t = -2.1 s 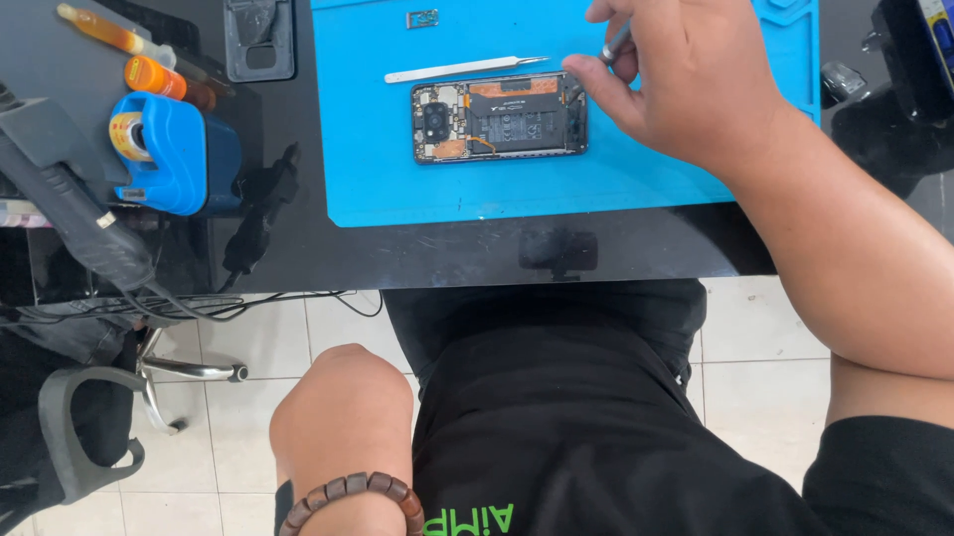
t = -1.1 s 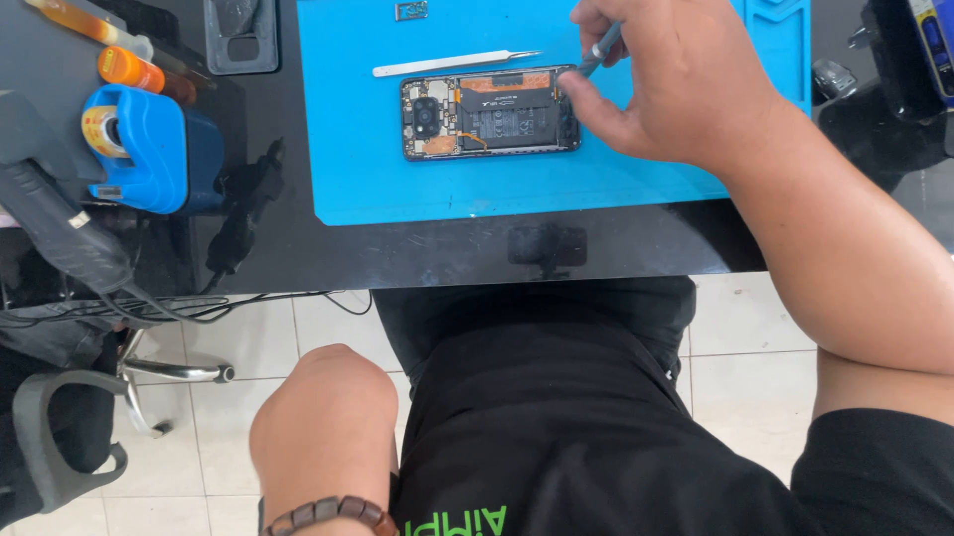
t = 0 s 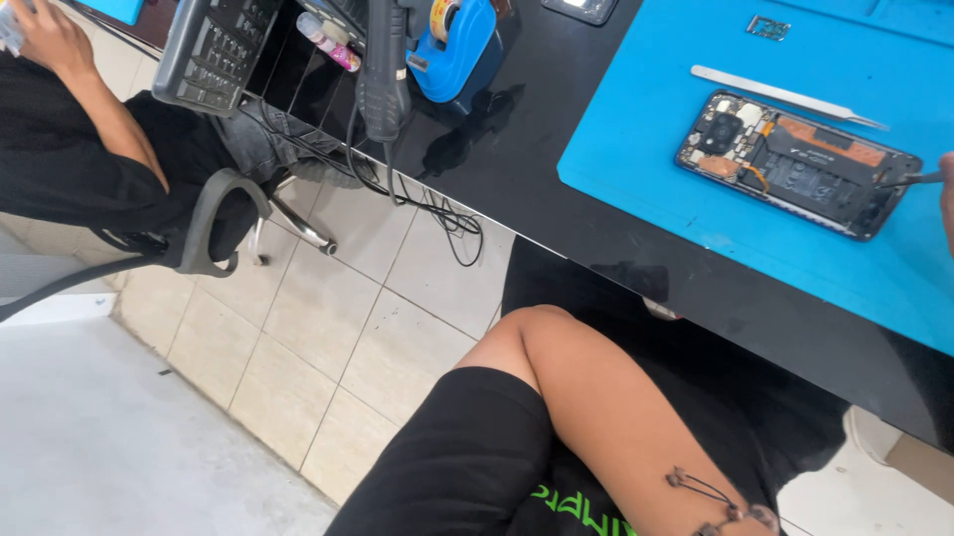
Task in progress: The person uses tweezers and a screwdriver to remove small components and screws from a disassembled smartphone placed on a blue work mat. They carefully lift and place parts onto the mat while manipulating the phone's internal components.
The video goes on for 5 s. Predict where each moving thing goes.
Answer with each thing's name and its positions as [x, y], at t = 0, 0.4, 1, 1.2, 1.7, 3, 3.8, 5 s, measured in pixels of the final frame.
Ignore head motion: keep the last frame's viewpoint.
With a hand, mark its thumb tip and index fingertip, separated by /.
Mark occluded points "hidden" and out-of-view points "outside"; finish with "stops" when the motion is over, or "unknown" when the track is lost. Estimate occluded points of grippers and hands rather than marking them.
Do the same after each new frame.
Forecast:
metal tweezers: [787, 97] [787, 97] [787, 97] [787, 97] [787, 97] [780, 122] [818, 118] [795, 145]

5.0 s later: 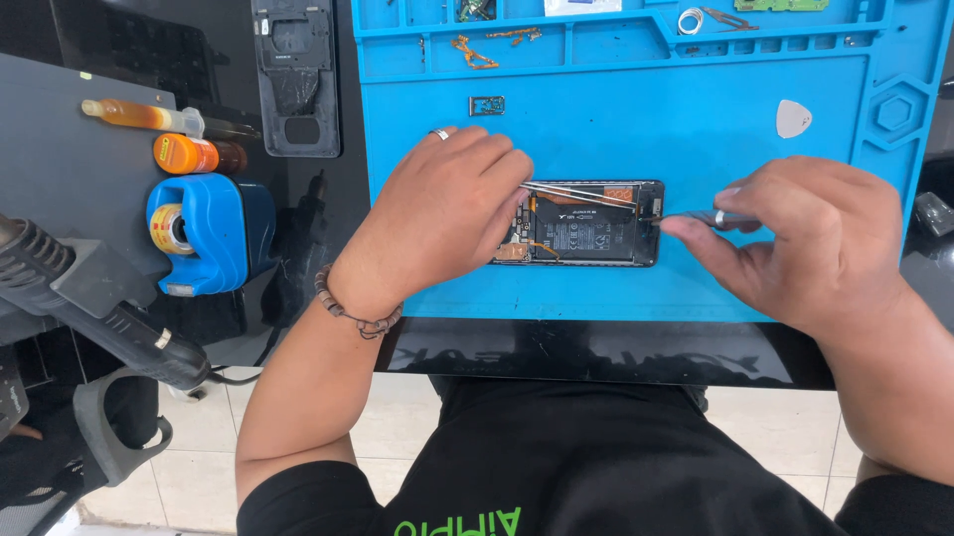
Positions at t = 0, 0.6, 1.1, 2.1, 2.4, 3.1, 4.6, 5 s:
silver precision screwdriver: [721, 220] [724, 217] [726, 215] [727, 215] [725, 216] [798, 184] [753, 125] [744, 133]
metal tweezers: [560, 192] [562, 193] [566, 202] [563, 199] [563, 201] [477, 131] [474, 153] [486, 178]
left hand: [523, 193]/[510, 192] [534, 195]/[515, 196] [536, 203]/[515, 200] [542, 207]/[520, 201] [542, 202]/[516, 202] [453, 141]/[440, 144] [434, 154]/[443, 153] [474, 183]/[471, 179]
right hand: [668, 232]/[732, 200] [684, 219]/[725, 202] [703, 222]/[730, 199] [701, 226]/[731, 205] [700, 225]/[736, 205] [759, 197]/[831, 171] [748, 132]/[769, 120] [733, 144]/[743, 108]

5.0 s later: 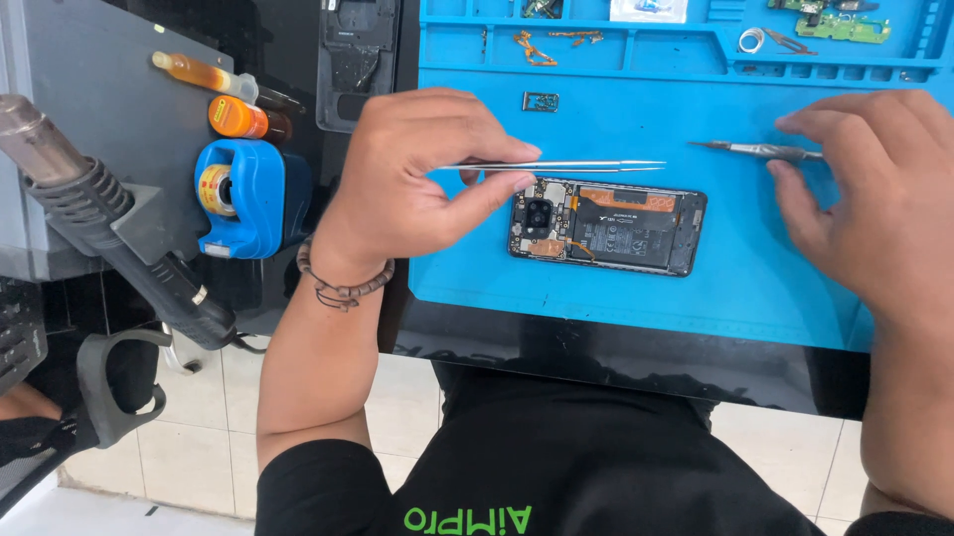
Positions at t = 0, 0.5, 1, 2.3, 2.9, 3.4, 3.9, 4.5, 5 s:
opened smartphone: [607, 226] [607, 226] [610, 225] [594, 224] [594, 228] [579, 217] [587, 214] stops
metal tweezers: [549, 165] [645, 245] [873, 94] [788, 180] [725, 216] stops
triangular metal pry pick: [840, 143] [840, 143] [840, 143] [840, 143] [840, 143] [834, 141] [825, 145] [695, 228] [687, 231]
left hand: [535, 170]/[533, 165] [633, 262]/[645, 236] [603, 261]/[621, 178] [597, 275]/[630, 178] [598, 277]/[624, 183] [596, 269]/[611, 166] [606, 266]/[616, 160] [609, 263]/[621, 156] [614, 251]/[622, 154]
right hand: [776, 164]/[791, 128] [685, 227]/[684, 222] [815, 197]/[806, 179] [733, 210]/[779, 225] [845, 132]/[892, 122] [824, 154]/[868, 143] [814, 162]/[857, 153] [704, 234]/[706, 224] [695, 233]/[699, 227]

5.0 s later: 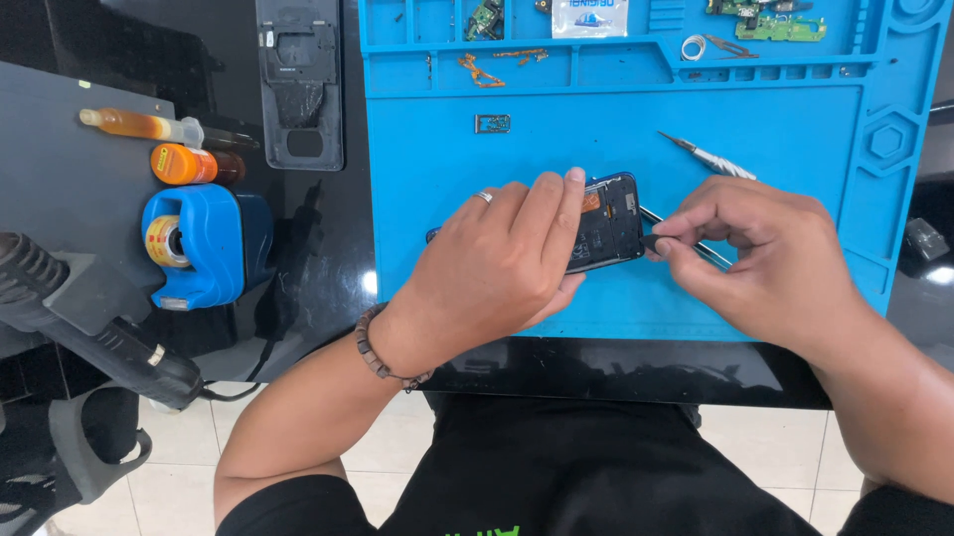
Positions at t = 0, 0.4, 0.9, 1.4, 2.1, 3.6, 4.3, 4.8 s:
opened smartphone: [559, 234] [550, 232] [549, 225] [556, 227] [559, 232] [543, 256] stops
triangular metal pry pick: [653, 243] [649, 236] [658, 232] [665, 232] [666, 240] [944, 157] [936, 169] [911, 170]
black phone speaker module: [629, 219] [629, 219] [629, 219] [629, 219] [629, 219] [629, 219] [635, 262] [618, 262]
left hand: [584, 267]/[579, 175] [585, 266]/[576, 176] [578, 259]/[625, 209] [586, 263]/[638, 214] [587, 272]/[641, 218] [589, 313]/[617, 220] [619, 296]/[636, 233] [622, 297]/[628, 232]
right hand: [661, 244]/[663, 239] [662, 237]/[661, 230] [672, 227]/[654, 220] [675, 227]/[659, 219] [670, 229]/[657, 224] [921, 163]/[920, 141] [945, 206]/[902, 184] [902, 225]/[847, 179]

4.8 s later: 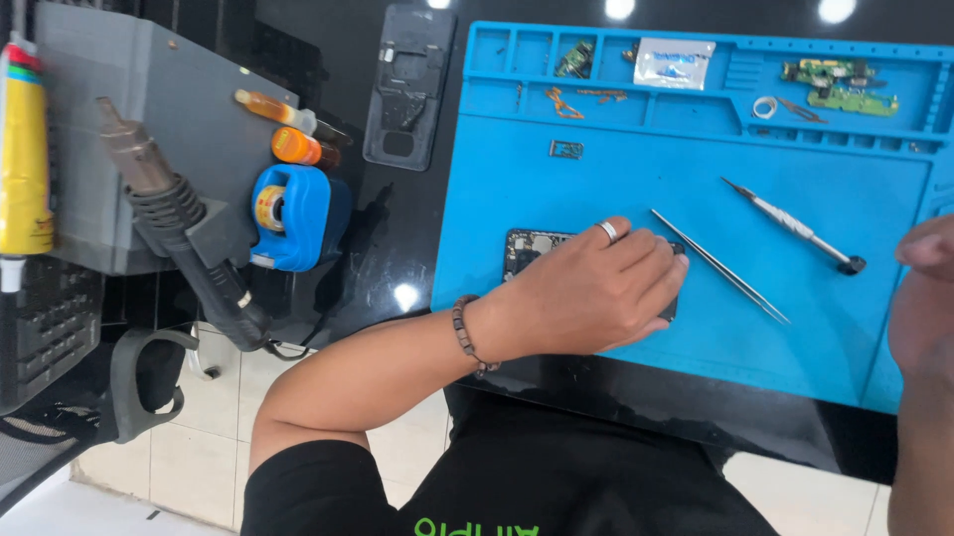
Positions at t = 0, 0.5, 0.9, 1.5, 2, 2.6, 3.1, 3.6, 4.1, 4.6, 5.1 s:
metal tweezers: [720, 266] [720, 266] [720, 266] [720, 266] [720, 266] [720, 266] [723, 270] [720, 275] [813, 156] [676, 194] [682, 199]
triangular metal pry pick: outside [952, 248] [948, 245] [940, 232] [856, 197] [857, 188] stops
black phone speaker module: [672, 283] [674, 293] [672, 293] [686, 279] [696, 264] [705, 260] [703, 254] [682, 228] [544, 172] [550, 162] [552, 155]
left hand: [666, 327]/[681, 265] [668, 329]/[697, 258] [673, 327]/[699, 250] [685, 302]/[694, 250] [686, 280]/[697, 250] [685, 267]/[697, 248] [687, 266]/[691, 251] [669, 240]/[668, 234] [541, 161]/[522, 184] [545, 162]/[527, 188] [547, 158]/[532, 183]
right hand: outside/[909, 256] [932, 255]/[913, 250] [925, 252]/[900, 248] [920, 241]/[909, 223] [872, 206]/[890, 181] [849, 192]/[874, 160] [699, 278]/[715, 245] [739, 298]/[747, 279] [802, 231]/[806, 188] [616, 164]/[635, 164] [617, 166]/[598, 176]

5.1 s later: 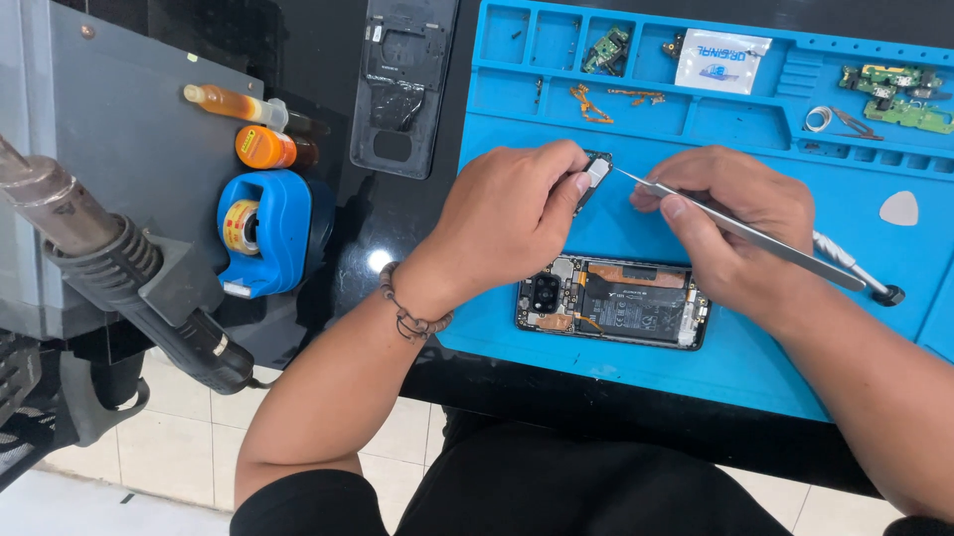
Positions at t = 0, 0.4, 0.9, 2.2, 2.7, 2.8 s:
metal tweezers: [736, 226] [734, 226] [735, 222] outside [712, 257] [717, 250]
black phone speaker module: [593, 176] [593, 177] [593, 173] [551, 163] [522, 130] [521, 136]
left hand: [584, 176]/[563, 202] [584, 178]/[565, 202] [583, 176]/[566, 199] [558, 161]/[534, 179] [529, 148]/[515, 124] [526, 147]/[514, 129]
right hand: [670, 190]/[643, 198] [663, 189]/[641, 196] [662, 188]/[640, 195] outside/[905, 179] [729, 273]/[733, 245] [727, 268]/[743, 246]

